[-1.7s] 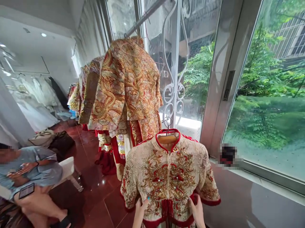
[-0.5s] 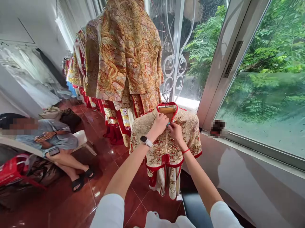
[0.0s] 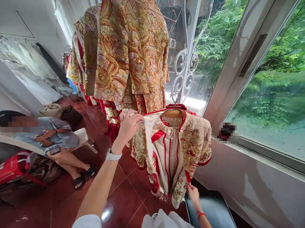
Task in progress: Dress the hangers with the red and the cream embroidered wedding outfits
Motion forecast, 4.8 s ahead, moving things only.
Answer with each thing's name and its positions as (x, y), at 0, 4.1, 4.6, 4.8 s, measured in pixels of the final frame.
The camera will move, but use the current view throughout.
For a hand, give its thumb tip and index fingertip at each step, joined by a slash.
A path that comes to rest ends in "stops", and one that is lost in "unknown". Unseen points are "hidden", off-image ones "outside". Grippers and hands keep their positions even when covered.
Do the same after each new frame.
cream embroidered jacket: (183, 144) outside outside outside
cream drawstring skirt with red trim: (167, 158) (167, 158) (175, 152) (175, 147)
left hand: (143, 120)/(145, 121) outside (177, 133)/(180, 127) (177, 132)/(180, 130)
right hand: (183, 181)/(186, 187) outside unknown

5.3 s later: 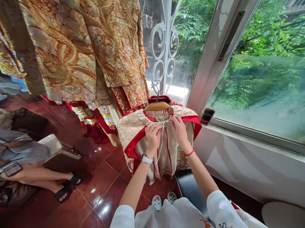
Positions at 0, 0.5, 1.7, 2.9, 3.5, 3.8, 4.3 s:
cream drawstring skirt with red trim: (162, 142) (162, 142) (172, 138) (167, 140) (164, 140) stops
left hand: (160, 128)/(163, 128) (161, 129)/(166, 126) (168, 132)/(168, 129) (165, 132)/(166, 133) (165, 132)/(166, 133) (165, 133)/(166, 134) (159, 142)/(162, 142)

